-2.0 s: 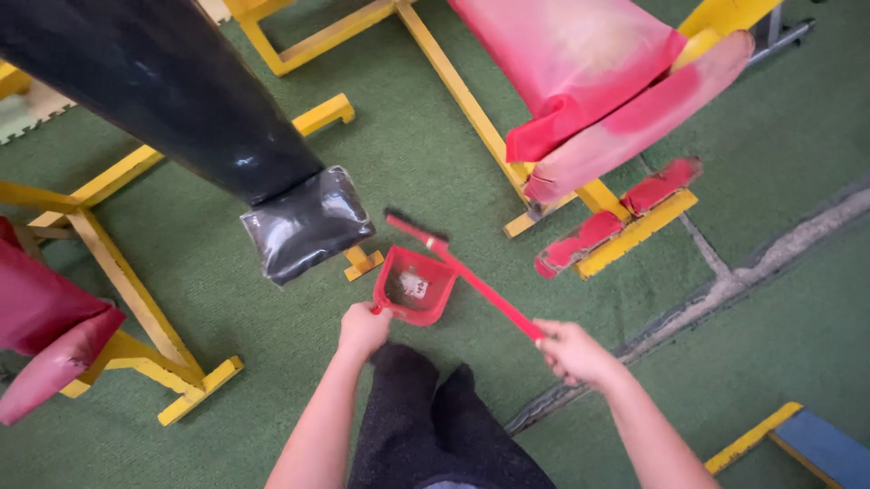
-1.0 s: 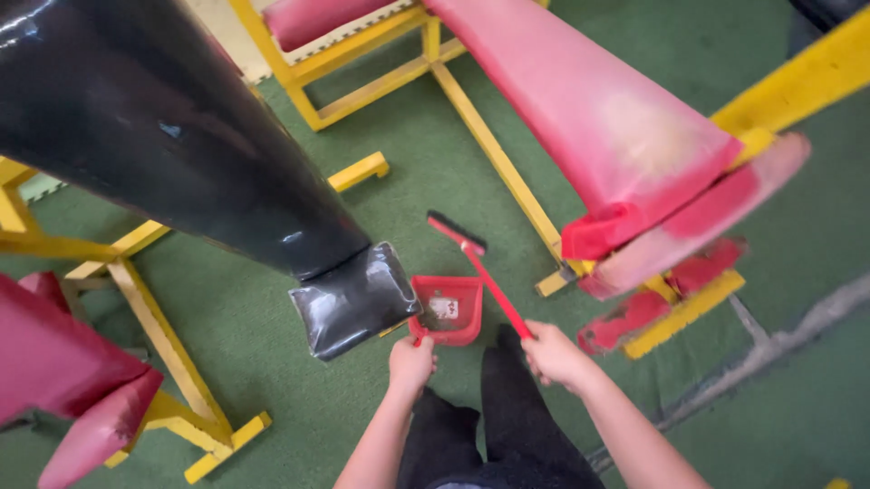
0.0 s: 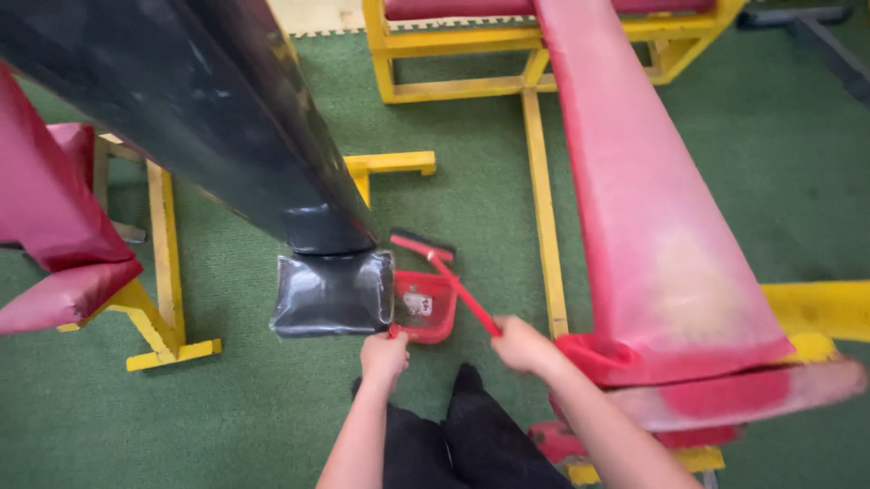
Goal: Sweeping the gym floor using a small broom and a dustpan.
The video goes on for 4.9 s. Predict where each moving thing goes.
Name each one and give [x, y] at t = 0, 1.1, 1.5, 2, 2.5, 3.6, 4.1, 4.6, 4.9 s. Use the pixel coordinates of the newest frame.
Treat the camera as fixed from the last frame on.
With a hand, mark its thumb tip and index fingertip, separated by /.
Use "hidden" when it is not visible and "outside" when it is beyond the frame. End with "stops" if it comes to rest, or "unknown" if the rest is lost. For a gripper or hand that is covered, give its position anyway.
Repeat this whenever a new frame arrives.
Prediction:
red long-handled dustpan: [423, 307] [442, 291] [437, 265] [444, 267] [468, 259] [501, 206] [483, 194] [481, 181] [480, 170]
small red broom with black bristles: [458, 288] [485, 290] [491, 247] [496, 287] [535, 286] [557, 177] [513, 230] [541, 136] [532, 125]
left hand: [405, 333]/[408, 337] [439, 314]/[443, 321] [432, 297]/[432, 306] [443, 293]/[443, 303] [462, 285]/[450, 284] [478, 226]/[474, 232] [473, 213]/[469, 221] [466, 201]/[458, 206] [470, 191]/[468, 202]
right hand: [495, 339]/[485, 324] [545, 339]/[535, 322] [504, 308]/[503, 293] [531, 367]/[528, 343] [516, 346]/[516, 344] [567, 228]/[563, 223] [529, 285]/[528, 274] [555, 187]/[551, 181] [536, 178]/[537, 173]

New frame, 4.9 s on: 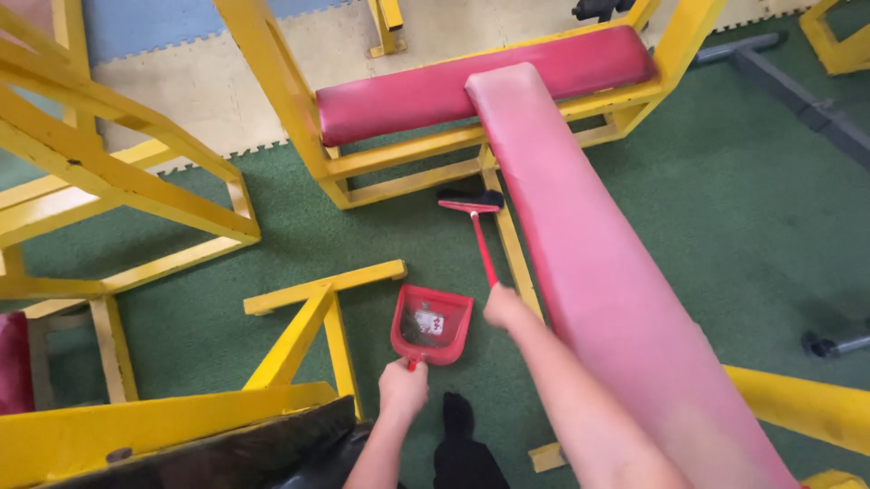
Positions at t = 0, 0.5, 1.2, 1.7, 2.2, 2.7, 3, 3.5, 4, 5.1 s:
red long-handled dustpan: [431, 325] [434, 325] [411, 329] [412, 333] [416, 373] [436, 438] [457, 474] outside outside outside
small red broom with black bristles: [483, 244] [488, 335] [441, 233] [468, 286] [470, 388] [507, 462] [533, 485] outside outside outside
left hand: [423, 355]/[424, 363] [421, 369]/[423, 367] [410, 380]/[413, 377] [413, 378]/[419, 379] [431, 406]/[426, 407] [436, 456]/[432, 466] outside outside outside outside
right hand: [497, 304]/[498, 293] [537, 389]/[527, 370] [491, 273]/[486, 264] [519, 338]/[517, 331] [508, 457]/[509, 440] outside outside outside outside outside

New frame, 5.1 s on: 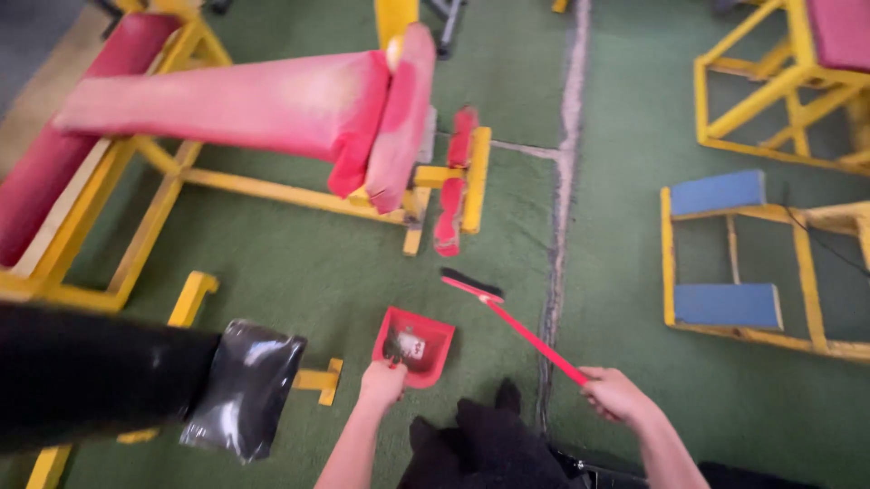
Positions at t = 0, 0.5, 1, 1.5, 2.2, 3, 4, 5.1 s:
red long-handled dustpan: [412, 346] [437, 352] [438, 347] [438, 344] [427, 341] [417, 336] [562, 322] [592, 267]
small red broom with black bristles: [525, 334] [608, 349] [489, 381] [565, 317] [506, 336] [449, 367] [654, 339] [621, 349]
left hand: [401, 365]/[403, 374] [427, 375]/[428, 390] [431, 366]/[430, 382] [427, 364]/[424, 377] [422, 359]/[419, 375] [417, 352]/[414, 365] [527, 338]/[522, 340] [564, 260]/[556, 263]
right hand: [586, 391]/[576, 366] [613, 393]/[614, 396] [514, 449]/[497, 416] [580, 370]/[576, 358] [566, 384]/[553, 366] [487, 429]/[478, 395] [691, 396]/[699, 405] [574, 368]/[574, 363]

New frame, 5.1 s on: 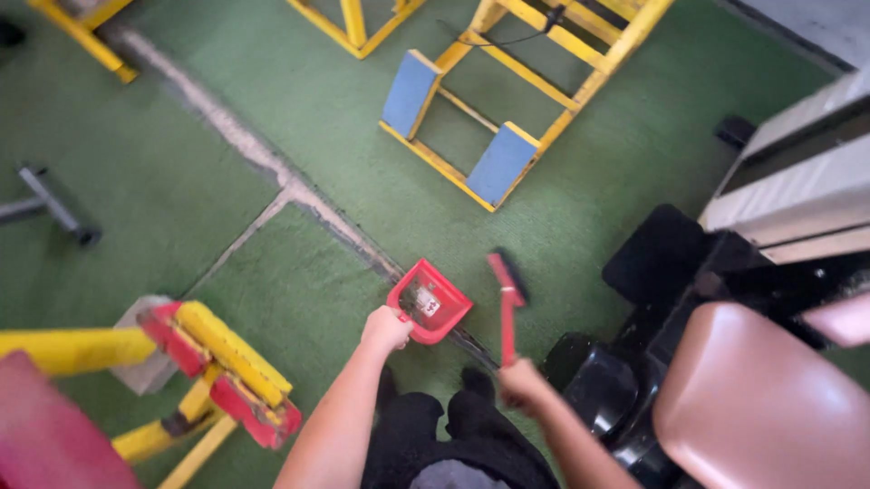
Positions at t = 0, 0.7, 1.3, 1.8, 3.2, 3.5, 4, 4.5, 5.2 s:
red long-handled dustpan: [428, 302] [405, 268] [400, 283] [422, 274] [447, 250] [430, 226] [390, 151] [396, 144] [393, 142]
small red broom with black bristles: [508, 319] [527, 322] [445, 337] [540, 336] [459, 301] [479, 287] [479, 225] [436, 203] [412, 183]
left hand: [407, 323]/[406, 330] [392, 278]/[387, 288] [386, 279]/[383, 284] [386, 283]/[384, 280] [427, 256]/[420, 256] [395, 217]/[394, 220] [370, 157]/[370, 159] [392, 145]/[383, 145] [379, 148]/[377, 151]
right hand: [503, 373]/[498, 367] [509, 379]/[511, 368] [456, 425]/[468, 398] [505, 382]/[506, 375] [445, 366]/[457, 342] [484, 369]/[491, 353] [452, 261]/[459, 258] [448, 256]/[454, 250] [404, 215]/[404, 213]

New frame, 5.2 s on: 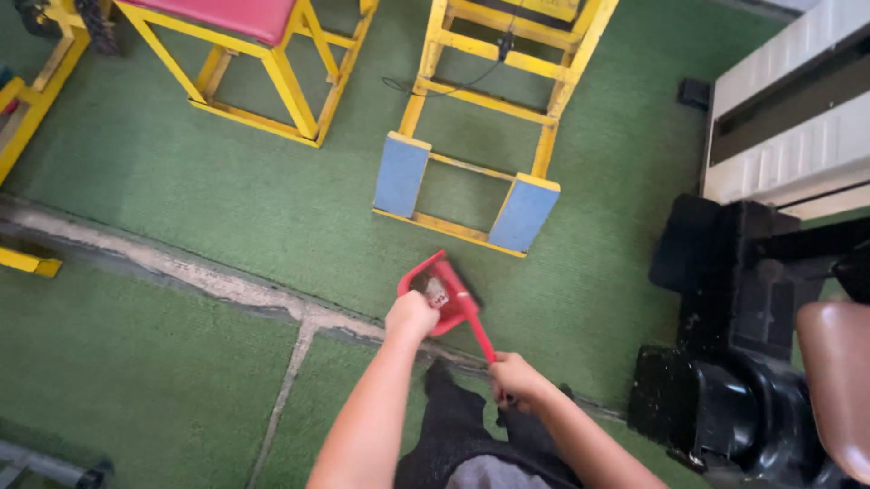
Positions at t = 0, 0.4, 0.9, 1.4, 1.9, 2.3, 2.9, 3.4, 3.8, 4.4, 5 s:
red long-handled dustpan: [435, 293] [388, 277] [354, 264] [333, 260] [314, 259] [317, 272] [319, 271] [318, 286] [317, 290] [316, 274] [228, 220]
small red broom with black bristles: [478, 330] [433, 288] [387, 208] [363, 127] [344, 205] [353, 226] [355, 230] [365, 229] [381, 295] [316, 228] [262, 156]
left hand: [428, 309]/[421, 308] [348, 324]/[350, 324] [338, 323]/[339, 323] [329, 307]/[332, 312] [319, 295]/[321, 306] [318, 299]/[320, 313] [328, 283]/[329, 299] [332, 294]/[343, 304] [328, 303]/[338, 308] [301, 298]/[312, 303] [229, 256]/[238, 262]
right hand: [491, 371]/[490, 368] [484, 325]/[470, 323] [452, 225]/[435, 221] [402, 144]/[402, 142] [382, 254]/[378, 241] [401, 208]/[387, 218] [414, 251]/[398, 248] [440, 238]/[421, 235] [430, 314]/[418, 305] [382, 249]/[372, 251] [310, 178]/[302, 168]

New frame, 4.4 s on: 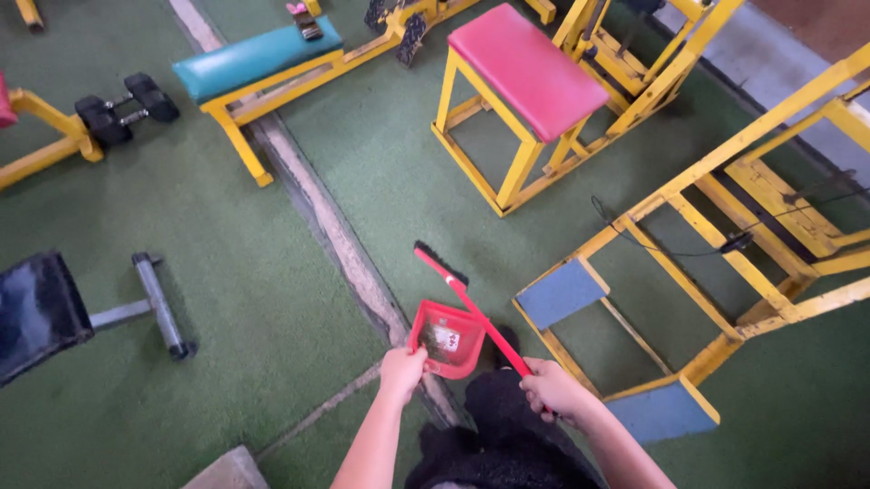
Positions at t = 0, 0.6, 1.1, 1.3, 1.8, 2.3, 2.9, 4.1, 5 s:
red long-handled dustpan: [447, 340] [416, 245] [397, 238] [397, 239] [399, 252] [399, 256] [369, 305] [266, 480] [267, 459]
small red broom with black bristles: [481, 318] [476, 212] [453, 230] [452, 192] [454, 251] [460, 226] [390, 275] [265, 383] [240, 377]
left hand: [423, 351]/[427, 360] [398, 277]/[399, 283] [386, 258]/[378, 269] [388, 260]/[379, 271] [393, 270]/[385, 280] [402, 278]/[394, 288] [353, 386]/[354, 386] outside outside
right hand: [523, 383]/[512, 374] [501, 259]/[498, 241] [510, 254]/[492, 245] [499, 234]/[486, 224] [518, 271]/[494, 260] [501, 264]/[490, 255] [462, 258]/[443, 255] [321, 344]/[312, 340] [259, 322]/[261, 326]

